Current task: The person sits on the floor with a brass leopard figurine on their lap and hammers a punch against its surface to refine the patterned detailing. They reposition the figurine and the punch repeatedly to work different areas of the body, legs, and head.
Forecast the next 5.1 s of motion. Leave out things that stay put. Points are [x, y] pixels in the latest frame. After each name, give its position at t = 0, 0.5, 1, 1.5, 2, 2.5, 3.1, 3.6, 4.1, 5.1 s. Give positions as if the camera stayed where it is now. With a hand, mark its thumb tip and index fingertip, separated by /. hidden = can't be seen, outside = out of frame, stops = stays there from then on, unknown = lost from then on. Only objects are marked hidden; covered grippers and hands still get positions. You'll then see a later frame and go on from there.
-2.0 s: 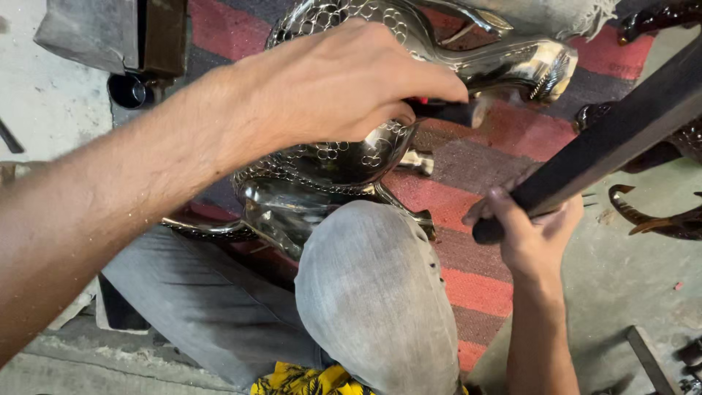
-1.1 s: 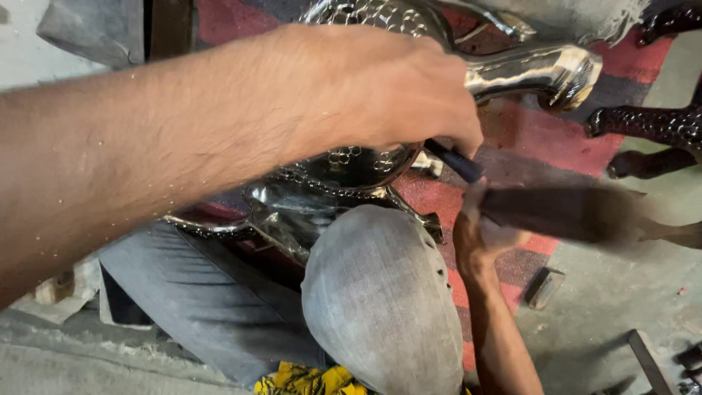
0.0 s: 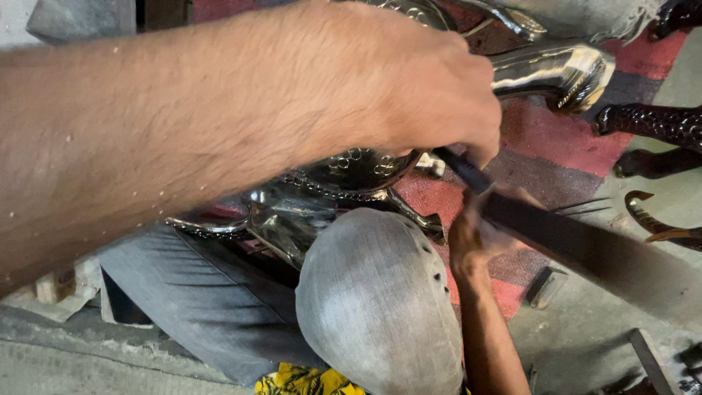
metal punch with red band: [461, 168] [468, 151] [464, 118] [433, 111] [379, 88] [439, 63] [474, 142] [468, 121] [428, 88] [317, 115]
wooden mallet stick: [592, 250] [571, 174] [648, 169] [510, 78] [457, 34] [629, 55] [631, 192] [650, 165] [500, 43] [396, 31]
left hand: [413, 134]/[469, 161] [417, 113]/[480, 131] [419, 113]/[477, 98] [407, 114]/[441, 95] [393, 107]/[385, 75] [430, 99]/[450, 28] [396, 121]/[471, 120] [411, 101]/[490, 95] [410, 106]/[439, 65] [340, 114]/[315, 93]
right hand: [494, 164]/[523, 179] [498, 164]/[521, 175] [581, 148]/[607, 152] [564, 131]/[595, 124] [608, 77]/[619, 63] [527, 137]/[560, 126] [522, 182]/[542, 188] [543, 155]/[587, 143] [598, 92]/[640, 87] [571, 100]/[609, 42]

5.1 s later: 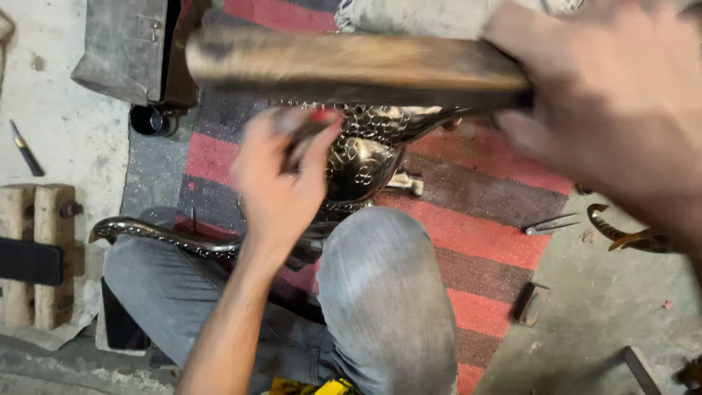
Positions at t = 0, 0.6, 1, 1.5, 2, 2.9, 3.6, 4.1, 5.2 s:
brass elephant figurine: [346, 148] [346, 148] [346, 148] [346, 148] [346, 148] [329, 150] [370, 187] [399, 123] [420, 106]
metal punch with red band: [307, 132] [315, 287] [321, 265] [229, 237] [206, 175] [112, 194] [112, 221] [104, 133] [456, 88]
wooden mallet stick: [367, 68] [517, 188] [537, 196] [491, 201] [441, 200] stops
left hand: [325, 131]/[305, 114] [323, 313]/[315, 282] [330, 282]/[326, 258] [255, 244]/[229, 223] [224, 170]/[194, 153] [158, 192]/[135, 183] [147, 191]/[117, 214] [140, 96]/[112, 128] [457, 137]/[466, 83]
right hand: [500, 112]/[514, 68] [472, 226]/[491, 228] [477, 223]/[495, 223] [463, 203]/[479, 199] [440, 106]/[464, 75] [444, 45]/[477, 57] [557, 125]/[551, 150] [568, 106]/[557, 130] [409, 223]/[448, 179]

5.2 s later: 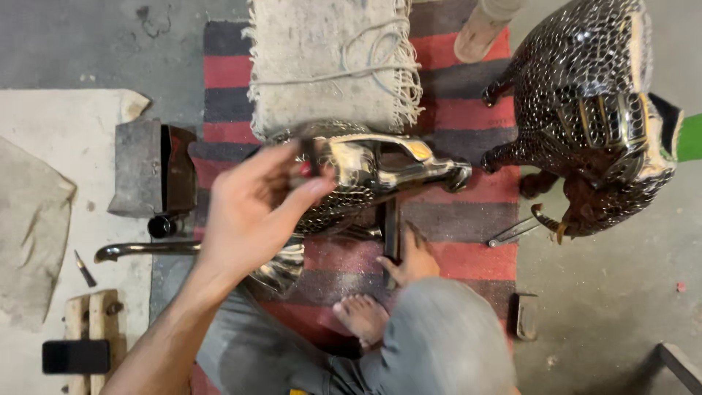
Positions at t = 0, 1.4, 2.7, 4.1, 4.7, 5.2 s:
metal punch with red band: [308, 159] [366, 163] hidden [419, 214] [419, 186] [408, 179]
wooden mallet stick: [392, 236] [423, 89] [440, 207] [538, 247] [490, 189] [514, 171]
left hand: [319, 188]/[317, 154] [367, 186]/[359, 159] [375, 197]/[411, 171] [385, 213]/[422, 209] [370, 185]/[422, 172] [375, 196]/[400, 165]
right hand: [375, 260]/[400, 215] [476, 162]/[481, 125] [470, 244]/[489, 232] [448, 256]/[462, 259] [452, 252]/[467, 254] [474, 231]/[488, 226]

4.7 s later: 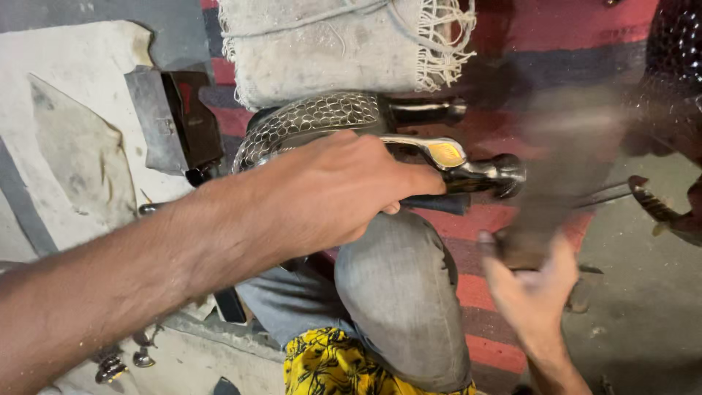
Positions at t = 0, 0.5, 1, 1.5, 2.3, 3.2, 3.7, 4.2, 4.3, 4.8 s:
metal punch with red band: [433, 203] [421, 189] [368, 148] [368, 149] [425, 180] [436, 208] [426, 171] [394, 148] [380, 152] [353, 133]
wooden mallet stick: [554, 181] [594, 174] [557, 94] [569, 77] [569, 136] [515, 208] [514, 127] [562, 84] [426, 106] [517, 46]
left hand: [369, 200]/[442, 182] [376, 210]/[413, 170] [361, 179]/[352, 137] [369, 180]/[355, 142] [392, 199]/[432, 160] [388, 202]/[447, 197] [398, 190]/[430, 156] [374, 179]/[382, 137] [374, 178]/[380, 133] [356, 165]/[343, 117]
right hand: [488, 241]/[506, 246] [519, 229]/[540, 226] [548, 166]/[569, 132] [519, 149]/[535, 113] [517, 224]/[550, 218] [472, 251]/[491, 256] [507, 227]/[548, 221] [519, 161]/[555, 127] [517, 169]/[549, 133] [522, 130]/[534, 51]

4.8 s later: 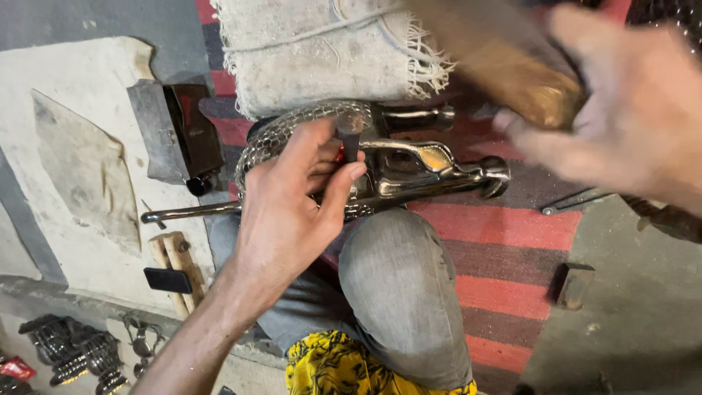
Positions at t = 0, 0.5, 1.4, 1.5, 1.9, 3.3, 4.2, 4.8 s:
metal punch with red band: [349, 139] [365, 137] [412, 165] [423, 155] [430, 182] [368, 136] [330, 129] [361, 117]
wooden mallet stick: [499, 55] [376, 83] [466, 132] [505, 122] [554, 150] [396, 76] [547, 23] [417, 63]
left hand: [353, 169]/[340, 124] [364, 163]/[355, 120] [394, 182]/[425, 146] [391, 179]/[425, 151] [395, 191]/[444, 172] [361, 162]/[357, 119] [344, 156]/[319, 115] [361, 152]/[355, 109]
right hand: [507, 132]/[515, 59] [491, 114]/[507, 59] [488, 219]/[526, 205] [489, 231]/[515, 204] [509, 246]/[526, 221] [500, 162]/[513, 88] [502, 56]/[522, 10] [486, 107]/[484, 34]

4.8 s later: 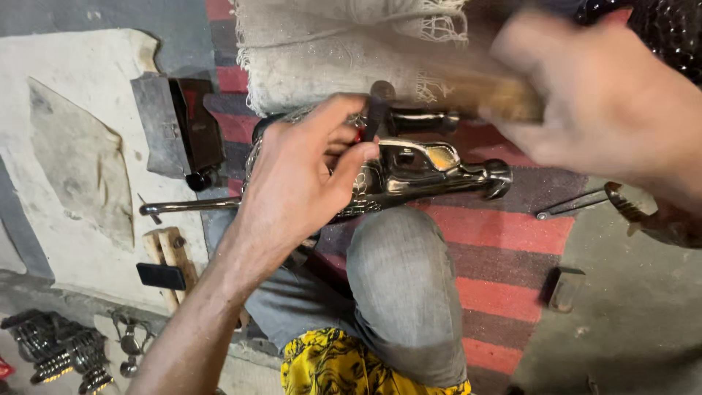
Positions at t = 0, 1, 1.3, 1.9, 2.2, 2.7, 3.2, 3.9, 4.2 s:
metal punch with red band: [373, 115] [419, 138] [413, 132] [352, 121] [338, 120] [353, 113] [388, 117] [380, 113] [340, 117]
wooden mallet stick: [428, 66] [541, 90] [572, 87] [374, 38] [337, 50] [424, 36] [563, 54] [428, 70] [402, 22]
left hand: [372, 150]/[368, 107] [385, 159]/[425, 122] [388, 156]/[419, 112] [357, 155]/[344, 112] [351, 148]/[328, 109] [356, 146]/[344, 103] [371, 147]/[381, 99] [368, 144]/[376, 96] [351, 149]/[336, 108]
right hand: [492, 111]/[493, 41] [507, 173]/[546, 145] [503, 172]/[537, 148] [483, 103]/[484, 42] [496, 103]/[478, 37] [485, 104]/[503, 41] [509, 141]/[532, 94] [501, 136]/[521, 88] [493, 101]/[499, 47]

